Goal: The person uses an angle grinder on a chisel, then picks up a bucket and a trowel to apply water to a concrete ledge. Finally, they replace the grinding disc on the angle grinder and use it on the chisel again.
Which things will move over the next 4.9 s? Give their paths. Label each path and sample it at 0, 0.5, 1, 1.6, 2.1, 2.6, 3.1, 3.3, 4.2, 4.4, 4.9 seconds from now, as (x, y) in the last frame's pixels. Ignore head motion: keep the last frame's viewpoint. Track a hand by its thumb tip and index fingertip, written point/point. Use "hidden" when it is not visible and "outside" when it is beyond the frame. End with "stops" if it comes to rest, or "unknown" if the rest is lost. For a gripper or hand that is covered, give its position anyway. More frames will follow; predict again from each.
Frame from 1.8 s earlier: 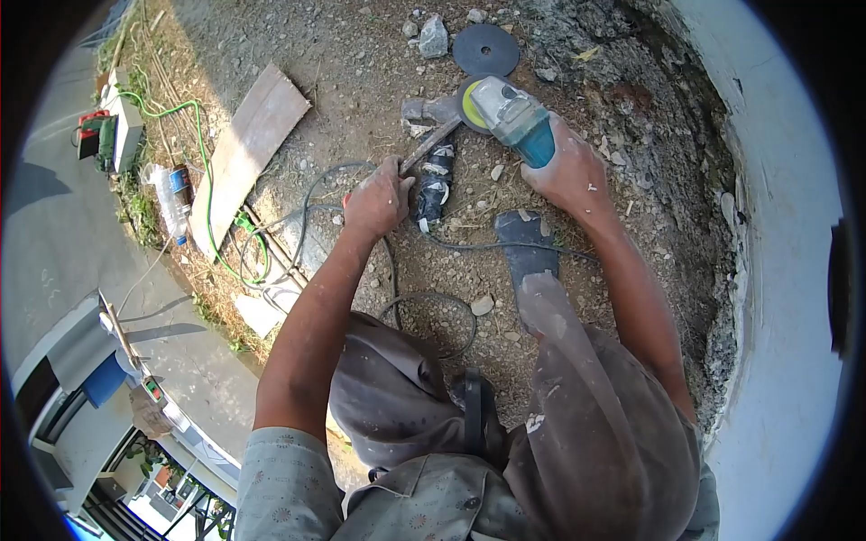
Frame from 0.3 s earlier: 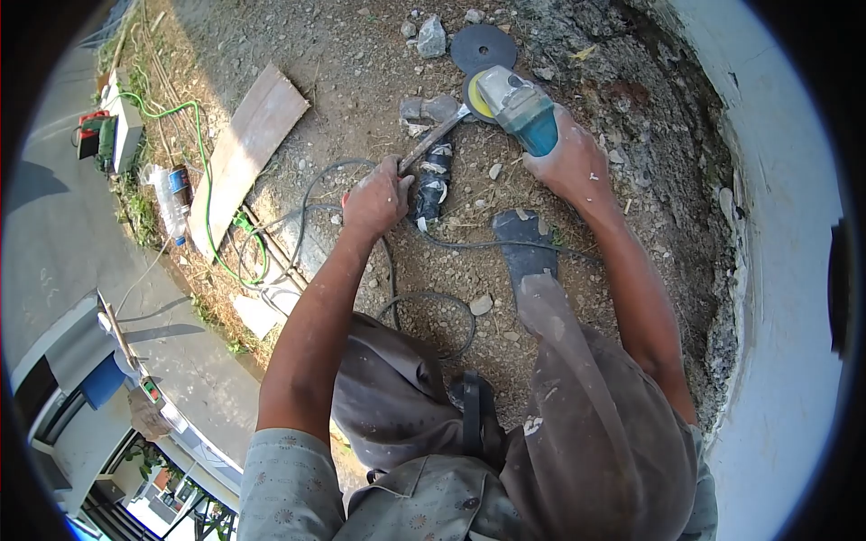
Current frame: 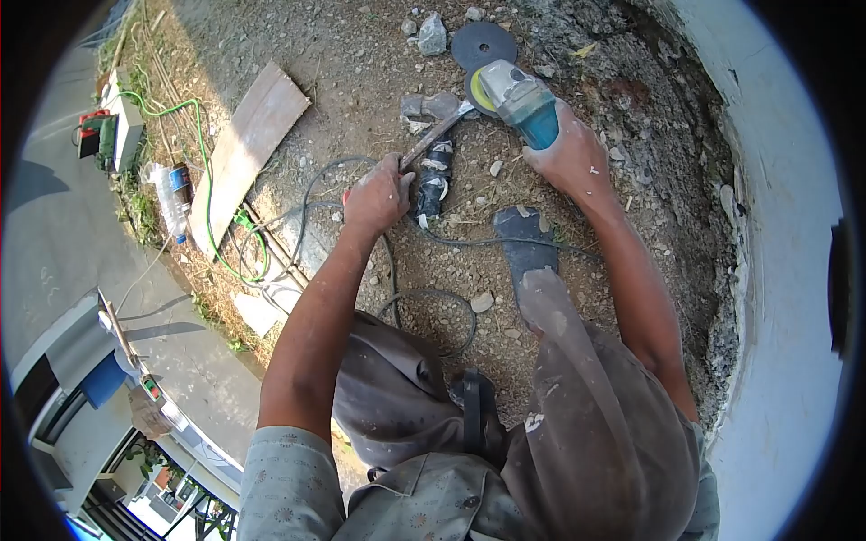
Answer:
teal angle grinder with yellow disc: (521, 104) (520, 102) (513, 105) (515, 107) (513, 114) (525, 107) (535, 102) (516, 119) (519, 132) (525, 126) (517, 137)
right hand: (532, 151)/(559, 104) (532, 147)/(556, 102) (525, 150)/(549, 101) (528, 150)/(552, 102) (527, 159)/(549, 113) (539, 153)/(562, 110) (542, 146)/(569, 104) (533, 164)/(555, 116) (539, 176)/(561, 127) (540, 176)/(561, 127) (539, 181)/(558, 134)

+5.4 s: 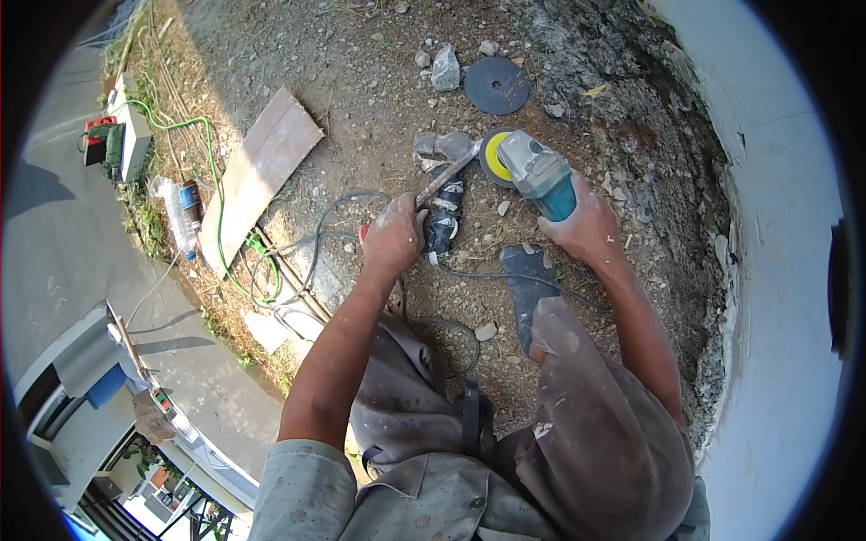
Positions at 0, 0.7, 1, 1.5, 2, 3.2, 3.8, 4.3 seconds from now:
teal angle grinder with yellow disc: (536, 173) (530, 178) (530, 182) (528, 181) (527, 179) (522, 191) stops
right hand: (546, 220)/(569, 172) (538, 221)/(563, 174) (538, 226)/(564, 179) (537, 227)/(566, 179) (532, 227)/(562, 179) (529, 233)/(555, 185) (529, 235)/(562, 190) (533, 236)/(558, 195)

